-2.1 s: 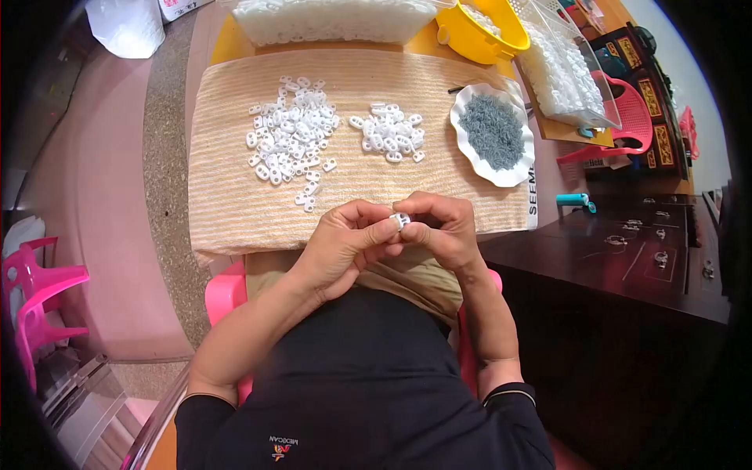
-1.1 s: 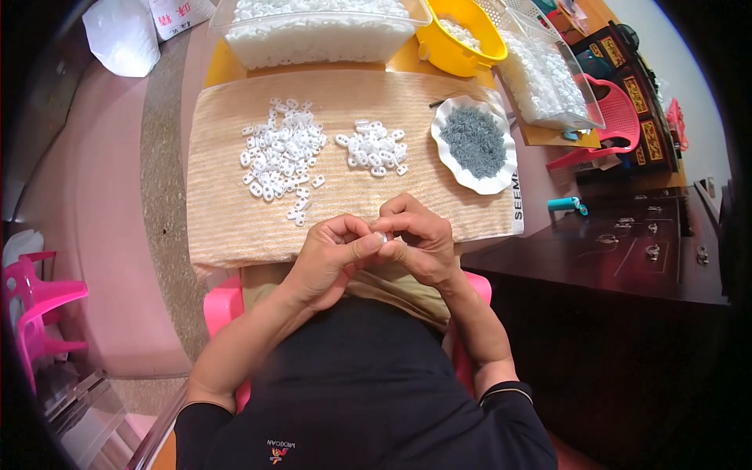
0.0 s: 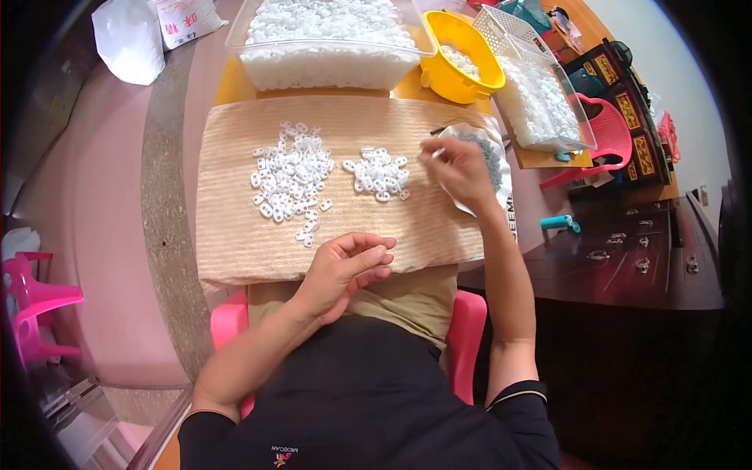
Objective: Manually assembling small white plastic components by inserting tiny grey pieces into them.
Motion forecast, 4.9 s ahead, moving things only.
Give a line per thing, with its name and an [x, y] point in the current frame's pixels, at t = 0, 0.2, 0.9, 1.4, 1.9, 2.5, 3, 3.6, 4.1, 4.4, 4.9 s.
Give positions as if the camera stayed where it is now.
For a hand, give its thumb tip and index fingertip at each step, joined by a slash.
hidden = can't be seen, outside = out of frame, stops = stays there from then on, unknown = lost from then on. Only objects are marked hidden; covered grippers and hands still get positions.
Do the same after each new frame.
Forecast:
small white plastic insert: hidden hidden [402, 187] [381, 244] [387, 253] [385, 253] [384, 253] [384, 253] [384, 255] [385, 256] hidden
right hand: [425, 157]/[424, 150] [410, 195]/[412, 185] [405, 189]/[407, 185] [388, 245]/[387, 243] [398, 257]/[393, 252] [464, 194]/[465, 191] [459, 196]/[462, 194] [456, 198]/[462, 186] [456, 199]/[463, 187] [452, 191]/[457, 182] [450, 197]/[455, 188]

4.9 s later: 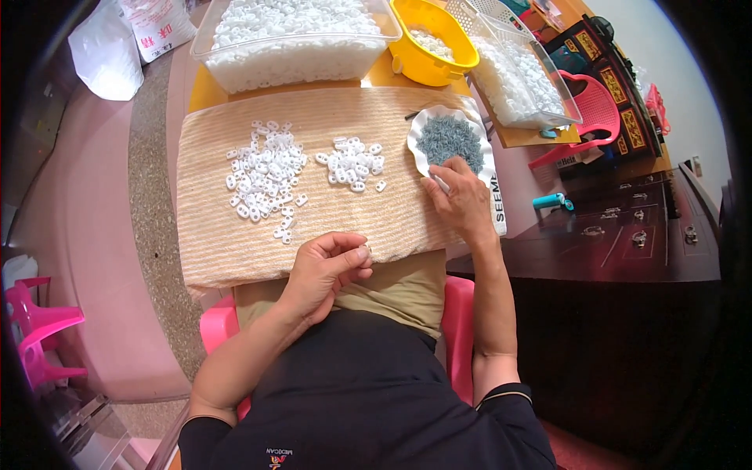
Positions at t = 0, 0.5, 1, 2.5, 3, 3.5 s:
right hand: [430, 181]/[435, 172] [437, 180]/[439, 176] [381, 241]/[376, 237] [374, 244]/[376, 242] [429, 178]/[429, 177] [409, 194]/[409, 190]

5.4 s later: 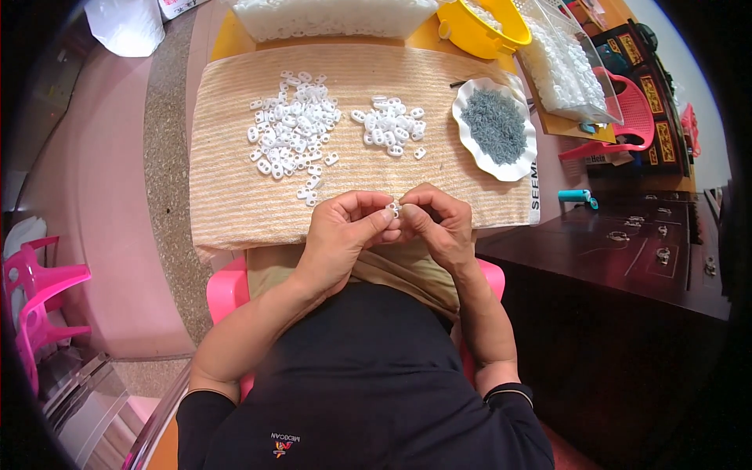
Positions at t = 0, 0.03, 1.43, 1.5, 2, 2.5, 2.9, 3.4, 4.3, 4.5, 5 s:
small white plastic insert: [394, 210] [393, 210] [392, 210] [392, 209] [387, 201] [384, 199] [382, 198] [380, 196] [385, 199] [389, 205] [390, 205]
white plastic two-hole shell: [395, 150] [395, 150] [395, 150] [395, 150] [395, 150] [391, 158] [391, 171] hidden hidden hidden hidden
right hand: [406, 208]/[400, 206] [406, 209]/[401, 207] [398, 211]/[396, 219] [398, 209]/[395, 217] [408, 196]/[401, 190] [402, 164]/[405, 155] [398, 173]/[405, 168] [400, 185]/[394, 169] [399, 201]/[393, 195] [400, 201]/[396, 202] [405, 205]/[398, 200]

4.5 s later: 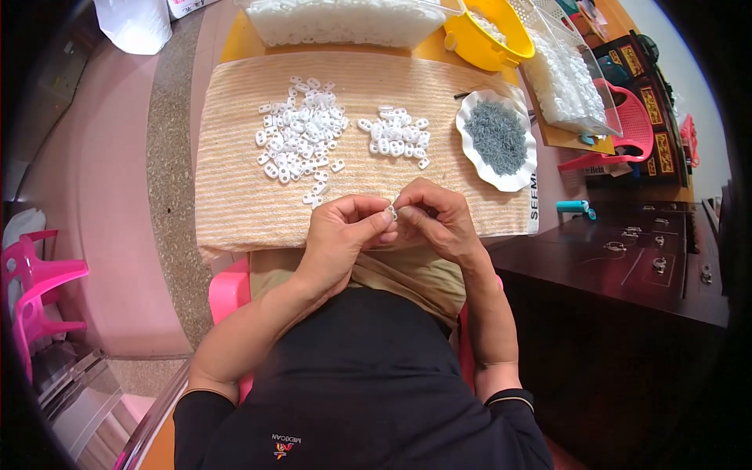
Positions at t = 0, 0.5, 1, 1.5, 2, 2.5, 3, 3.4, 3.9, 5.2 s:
small white plastic insert: [392, 213] [394, 213] [391, 212] [392, 212] [393, 213] [385, 207] [369, 193] [373, 194] [388, 208] [394, 214]
white plastic two-hole shell: hidden hidden [412, 200] [408, 205] [406, 210] [422, 198] [409, 182] stops
left hand: [386, 214]/[388, 205] [387, 215]/[390, 208] [385, 212]/[387, 206] [386, 212]/[388, 206] [387, 214]/[389, 205] [380, 209]/[381, 201] [366, 195]/[365, 186] [367, 197]/[367, 188] [382, 208]/[383, 201] [390, 217]/[390, 209]
right hand: [403, 208]/[399, 209] [408, 213]/[401, 208] [410, 211]/[407, 191] [407, 218]/[403, 194] [406, 222]/[402, 199] [424, 204]/[420, 192] [406, 214]/[400, 199] [400, 218]/[398, 212] [403, 214]/[403, 212] [403, 217]/[403, 219]

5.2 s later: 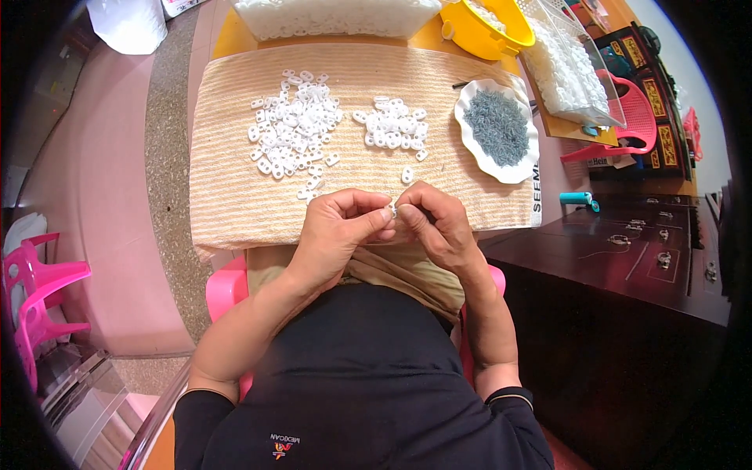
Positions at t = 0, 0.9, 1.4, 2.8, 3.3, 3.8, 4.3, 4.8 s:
small white plastic insert: [392, 208] [395, 208] [387, 204] [380, 195] [382, 197] [385, 201] [388, 203] hidden
white plastic two-hole shell: [407, 175] [407, 175] [406, 172] hidden [406, 194] [404, 195] stops
left hand: [387, 211]/[388, 203] [391, 213]/[393, 206] [383, 206]/[385, 199] [374, 199]/[374, 191] [374, 200]/[376, 192] [378, 203]/[379, 195] [381, 204]/[381, 197] unknown
right hand: [401, 210]/[402, 212] [406, 207]/[399, 216] [413, 179]/[416, 170] [406, 205]/[402, 193] [404, 207]/[402, 185] [402, 208]/[399, 185] stops

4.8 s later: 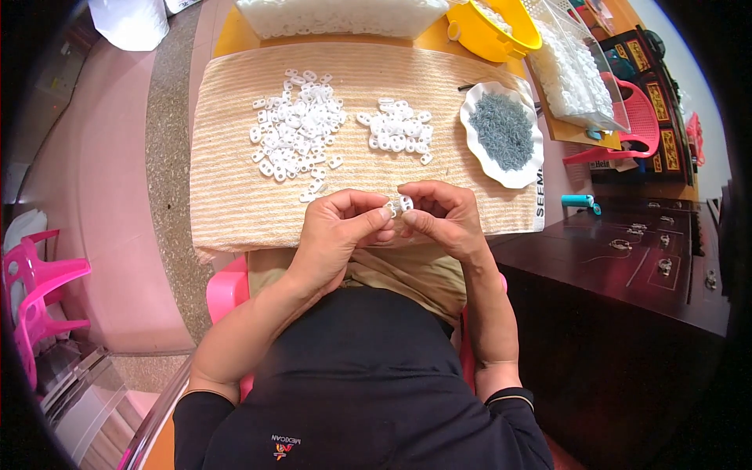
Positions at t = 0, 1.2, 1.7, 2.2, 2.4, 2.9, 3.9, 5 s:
white plastic two-hole shell: [407, 204] [401, 209] [403, 211] [409, 218] [407, 221] [409, 234] [403, 236] [441, 188]
right hand: [407, 216]/[400, 193] [402, 220]/[394, 196] [406, 221]/[397, 198] [408, 231]/[401, 206] [407, 237]/[400, 211] [403, 252]/[399, 223] [397, 258]/[395, 221] [436, 195]/[436, 178]

